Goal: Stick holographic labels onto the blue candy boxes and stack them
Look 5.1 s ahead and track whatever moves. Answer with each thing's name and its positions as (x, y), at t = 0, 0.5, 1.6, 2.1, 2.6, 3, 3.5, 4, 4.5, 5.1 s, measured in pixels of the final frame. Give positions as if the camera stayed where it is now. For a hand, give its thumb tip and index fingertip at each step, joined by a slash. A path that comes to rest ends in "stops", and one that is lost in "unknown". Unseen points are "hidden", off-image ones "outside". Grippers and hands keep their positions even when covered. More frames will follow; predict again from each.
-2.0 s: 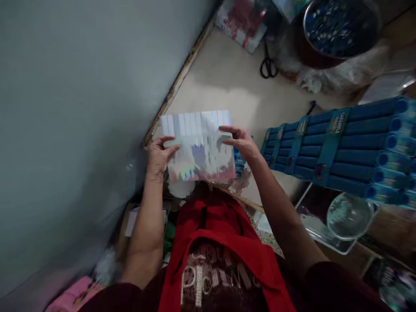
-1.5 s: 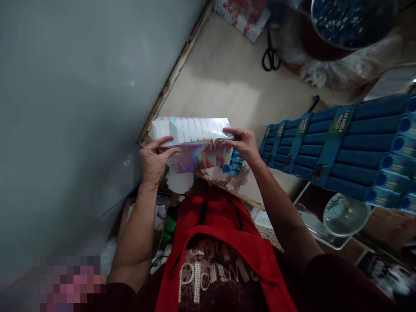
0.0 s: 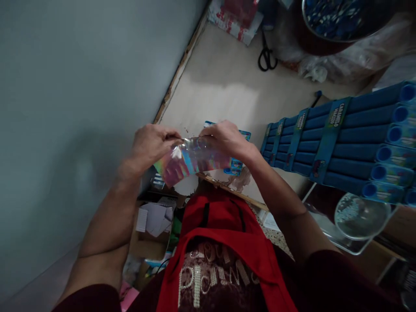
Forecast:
holographic label sheet: (194, 159) (204, 152) (224, 148) (218, 149) (216, 149) (204, 122) (190, 90) stops
small holographic label: hidden hidden hidden hidden hidden (205, 161) (205, 148) stops
left hand: (185, 142)/(182, 142) (182, 135)/(173, 137) (192, 142)/(190, 133) (187, 140)/(187, 131) (186, 138)/(183, 132) unknown

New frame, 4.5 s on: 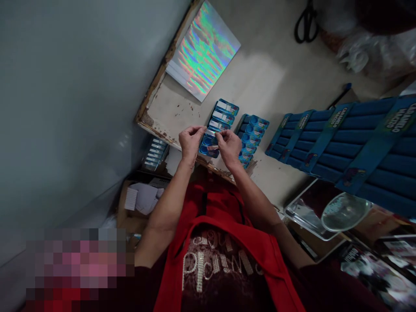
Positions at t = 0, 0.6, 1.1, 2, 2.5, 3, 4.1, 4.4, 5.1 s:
holographic label sheet: (203, 51) (203, 51) (203, 51) (203, 51) (203, 51) (203, 53) (177, 90) (181, 107) (179, 98)
small holographic label: (213, 148) (216, 146) (214, 147) (207, 142) stops
left hand: (206, 127)/(204, 128) (209, 125)/(202, 127) (206, 142)/(208, 148) (199, 138)/(198, 141) (206, 136)/(200, 140) (187, 83)/(177, 79) (147, 93)/(139, 89) (151, 111)/(143, 101) (167, 130)/(182, 133)
right hand: (216, 132)/(217, 137) (216, 132)/(224, 134) (216, 126)/(225, 135) (213, 141)/(220, 138) (214, 141)/(224, 136) (216, 139)/(226, 138) (155, 102)/(135, 90) (166, 121)/(151, 113) (191, 140)/(197, 143)

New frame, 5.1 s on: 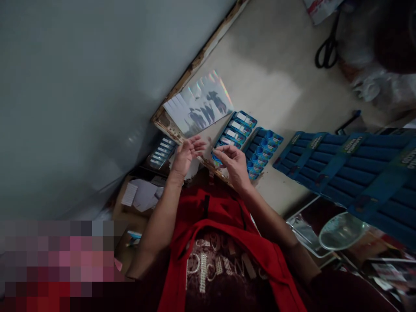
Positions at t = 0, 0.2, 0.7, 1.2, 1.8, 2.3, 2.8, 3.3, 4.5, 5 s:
small holographic label: (213, 153) (214, 156) (219, 159) (216, 156) (215, 157) (219, 159) stops
small holographic label: hidden hidden hidden hidden hidden hidden (274, 160) (270, 143) (264, 135) (263, 134)
left hand: (191, 137)/(199, 139) (213, 149)/(211, 147) (215, 155)/(212, 157) (212, 152)/(210, 154) (212, 153)/(210, 154) (208, 150)/(201, 151) (269, 137)/(261, 133) (270, 136)/(260, 138) (265, 127)/(257, 132) (263, 125)/(256, 129)
right hand: (214, 150)/(216, 152) (218, 156)/(220, 159) (225, 158)/(224, 162) (222, 157)/(222, 162) (222, 157)/(226, 163) (228, 155)/(235, 165) (281, 151)/(286, 149) (282, 144)/(285, 144) (272, 135)/(279, 138) (272, 136)/(281, 138)

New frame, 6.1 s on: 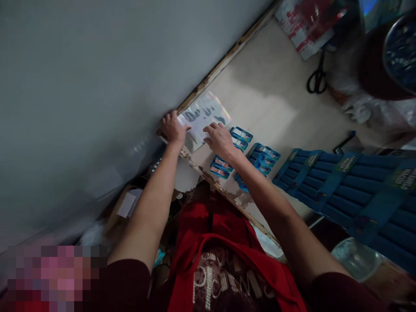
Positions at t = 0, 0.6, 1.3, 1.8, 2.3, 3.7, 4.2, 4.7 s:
holographic label sheet: (203, 120) (180, 137) (202, 174) (211, 169) (213, 162) (217, 151) stops
pack of blue candy boxes: (231, 153) (230, 151) (219, 95) stops
small holographic label: (226, 155) (225, 154) (211, 99) stops
small holographic label: (221, 163) (221, 162) (209, 110) stops
small holographic label: (217, 171) (215, 169) (206, 119) stops
small holographic label: hidden hidden hidden hidden (206, 171) (260, 159) stops
left hand: (189, 127)/(178, 114) (161, 144)/(157, 140) (190, 163)/(189, 158) (203, 160)/(199, 158) (197, 153)/(196, 150) (259, 153)/(254, 154) (259, 152)/(253, 154) (250, 153)/(245, 151)
right hand: (207, 137)/(204, 131) (217, 163)/(231, 151) (205, 155)/(198, 147) (202, 164)/(195, 154) (210, 168)/(211, 170) (268, 158)/(265, 162) (265, 157)/(266, 162) unknown

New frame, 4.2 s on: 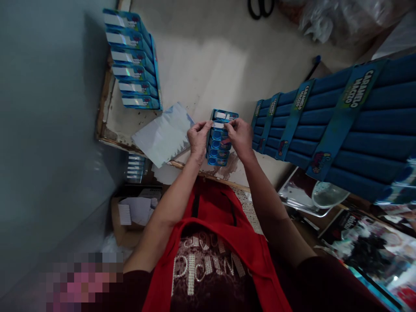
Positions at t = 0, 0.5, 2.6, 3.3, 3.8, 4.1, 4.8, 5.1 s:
holographic label sheet: (163, 135) (163, 135) (170, 133) (168, 149) (170, 145) (171, 149) (160, 139) (160, 139)
small holographic label: hidden hidden hidden hidden hidden (167, 141) (186, 160) (201, 156)
left hand: (213, 119)/(209, 123) (207, 124)/(200, 124) (170, 126)/(154, 118) (165, 132)/(162, 125) (160, 135)/(162, 136) (161, 138)/(163, 138) (172, 146)/(186, 149) (198, 151)/(193, 151)

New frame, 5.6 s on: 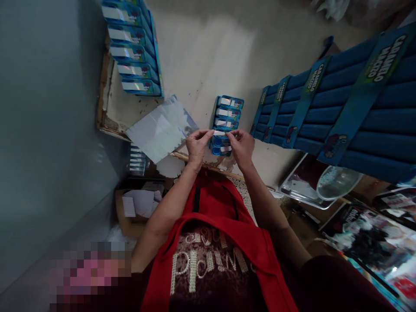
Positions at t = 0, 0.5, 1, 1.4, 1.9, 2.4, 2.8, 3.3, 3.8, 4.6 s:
holographic label sheet: (162, 129) (162, 129) (162, 129) (162, 129) (162, 129) (162, 129) (162, 129) (162, 129) (170, 128) (163, 134)
small holographic label: (226, 149) (225, 147) (231, 146) (227, 150) (216, 144) (217, 142) stops
left hand: (213, 130)/(211, 132) (215, 129)/(211, 132) (210, 133)/(204, 136) (228, 149)/(220, 150) (213, 142)/(208, 145) (213, 139)/(209, 142) (215, 139)/(209, 142) (215, 136)/(208, 138) (164, 125)/(145, 113) (152, 120)/(151, 116)
right hand: (227, 131)/(227, 135) (226, 131)/(231, 134) (232, 127)/(241, 133) (225, 131)/(234, 138) (223, 142)/(231, 140) (224, 140)/(232, 139) (224, 139)/(235, 137) (226, 139)/(237, 139) (221, 141)/(227, 144) (161, 118)/(152, 110)

